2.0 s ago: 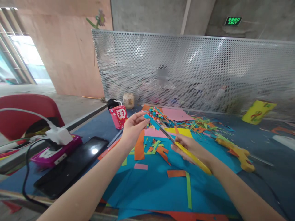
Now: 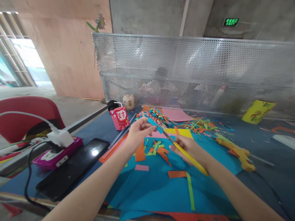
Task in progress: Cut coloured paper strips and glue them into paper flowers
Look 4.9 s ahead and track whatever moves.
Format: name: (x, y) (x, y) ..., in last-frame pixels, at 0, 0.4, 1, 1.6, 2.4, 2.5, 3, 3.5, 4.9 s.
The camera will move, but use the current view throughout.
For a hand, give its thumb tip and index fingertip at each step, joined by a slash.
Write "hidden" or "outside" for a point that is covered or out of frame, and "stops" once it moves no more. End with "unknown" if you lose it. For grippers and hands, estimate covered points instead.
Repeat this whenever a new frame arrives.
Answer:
yellow and red handled scissors: (177, 145) (176, 145) (175, 145) (176, 145) (178, 143) (178, 143) (180, 139) (180, 140) (182, 136)
small blue paper strip: (154, 124) (154, 124) (155, 125) (154, 126) (148, 120) (148, 121) (147, 134) hidden hidden
left hand: (156, 127)/(151, 122) (157, 128)/(152, 122) (159, 130)/(153, 120) (163, 134)/(155, 123) (148, 121)/(143, 119) (149, 122)/(146, 121) (146, 135)/(145, 126) (153, 140)/(155, 138) (160, 141)/(163, 139)
right hand: (169, 147)/(178, 148) (169, 146)/(178, 148) (168, 147)/(178, 148) (168, 148)/(178, 148) (171, 145)/(178, 145) (171, 144)/(179, 145) (174, 140)/(183, 142) (173, 140)/(183, 142) (176, 136)/(185, 139)

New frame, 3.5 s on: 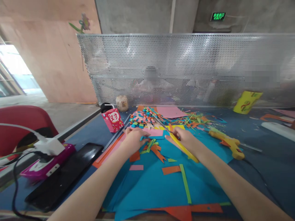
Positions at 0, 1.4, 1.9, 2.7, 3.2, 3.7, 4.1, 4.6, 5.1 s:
yellow and red handled scissors: (173, 136) (174, 133) (238, 111) (183, 129) (175, 133) (170, 141) (170, 142) stops
small blue paper strip: hidden hidden hidden (159, 137) (144, 115) (139, 122) (140, 122) stops
left hand: (147, 139)/(150, 137) (154, 140)/(157, 137) (182, 121)/(182, 121) (153, 138)/(156, 132) (146, 121)/(145, 120) (145, 123)/(144, 124) (145, 124)/(145, 127) (146, 126)/(145, 129) (146, 126)/(146, 129)
right hand: (166, 137)/(176, 138) (169, 134)/(178, 135) (240, 108)/(214, 115) (174, 129)/(179, 129) (169, 133)/(174, 134) (163, 143)/(170, 144) (162, 146)/(171, 145) stops

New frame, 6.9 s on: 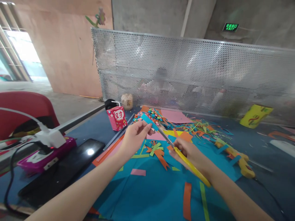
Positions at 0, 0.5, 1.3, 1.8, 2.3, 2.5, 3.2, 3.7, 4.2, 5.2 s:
small blue paper strip: (149, 122) (150, 123) (150, 123) (150, 123) (150, 123) (150, 124) (152, 125) (153, 127) (155, 128) hidden
left hand: (151, 124)/(151, 132) (152, 126)/(152, 133) (152, 126)/(153, 133) (152, 126)/(152, 133) (152, 126)/(153, 133) (154, 128)/(154, 135) (155, 130)/(155, 137) (158, 131)/(155, 139) (159, 133)/(158, 142) (163, 143)/(160, 150)

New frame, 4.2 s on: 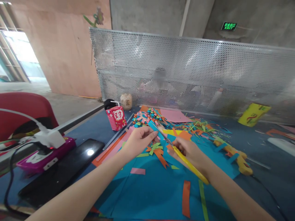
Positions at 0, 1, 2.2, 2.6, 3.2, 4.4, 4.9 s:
yellow and red handled scissors: (175, 149) (177, 146) (232, 119) (238, 132) (238, 130) (243, 130) (243, 130)
left hand: (158, 133)/(157, 141) (162, 142)/(159, 149) (189, 158)/(196, 152) (194, 159)/(198, 144) (206, 117)/(203, 117) (226, 143)/(233, 138) (237, 153)/(243, 147)
right hand: (168, 151)/(176, 152) (170, 148)/(180, 148) (225, 115)/(225, 124) (235, 128)/(244, 135) (240, 131)/(247, 132) (246, 130)/(254, 132) (245, 129)/(254, 132)

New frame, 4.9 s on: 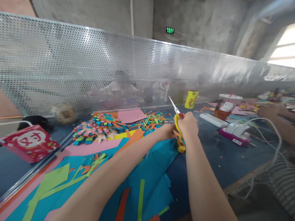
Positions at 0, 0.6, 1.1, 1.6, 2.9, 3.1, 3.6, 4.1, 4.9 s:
yellow and red handled scissors: (177, 118) (178, 117) (177, 119) (175, 118) (128, 140) (133, 135) (150, 124) (152, 121) (136, 139)
left hand: (177, 138)/(180, 132) (174, 136)/(178, 128) (176, 142)/(178, 130) (168, 133)/(170, 123) (113, 157)/(119, 141) (121, 147)/(125, 150) (122, 180)/(126, 170) (94, 184)/(109, 170) outside/(126, 181)
right hand: (178, 117)/(184, 117) (177, 117)/(184, 117) (177, 118)/(182, 118) (176, 118)/(180, 117) (120, 148)/(120, 146) (133, 131)/(120, 141) (157, 113)/(140, 122) (145, 119)/(148, 125) (133, 141)/(140, 136)

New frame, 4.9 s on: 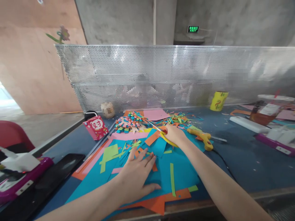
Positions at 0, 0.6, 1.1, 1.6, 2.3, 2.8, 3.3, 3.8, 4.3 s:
yellow and red handled scissors: (162, 133) (160, 133) (156, 137) (160, 133) (159, 132) (163, 129) (163, 128) (159, 130) (160, 130)
small blue paper sheet: hidden hidden hidden hidden hidden hidden hidden (149, 137) (143, 128)
left hand: (160, 189)/(159, 160) (132, 148)/(133, 142) unknown
right hand: (160, 134)/(166, 131) (160, 134)/(165, 125) (156, 139)/(159, 124) (159, 133)/(162, 123) (159, 135)/(159, 124) (163, 131)/(162, 123) (161, 130)/(163, 122) (158, 135)/(161, 124) (158, 133)/(161, 124)

